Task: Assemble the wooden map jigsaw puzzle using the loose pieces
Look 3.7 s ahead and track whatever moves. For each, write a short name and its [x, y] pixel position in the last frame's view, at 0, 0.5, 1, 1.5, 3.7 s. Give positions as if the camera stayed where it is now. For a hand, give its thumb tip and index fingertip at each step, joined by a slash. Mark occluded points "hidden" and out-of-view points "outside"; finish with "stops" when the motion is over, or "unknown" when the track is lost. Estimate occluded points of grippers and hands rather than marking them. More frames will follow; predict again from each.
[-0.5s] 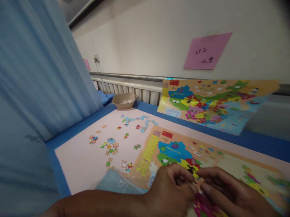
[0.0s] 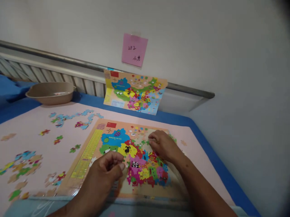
left hand: [126, 163]/[123, 162] [129, 164]/[125, 164] [128, 164]/[125, 164] [128, 163]/[124, 165] [133, 167]/[126, 168]
right hand: [154, 141]/[153, 144] [154, 143]/[153, 144] [145, 144]/[145, 141] [149, 142]/[151, 142] [141, 180]/[138, 163]

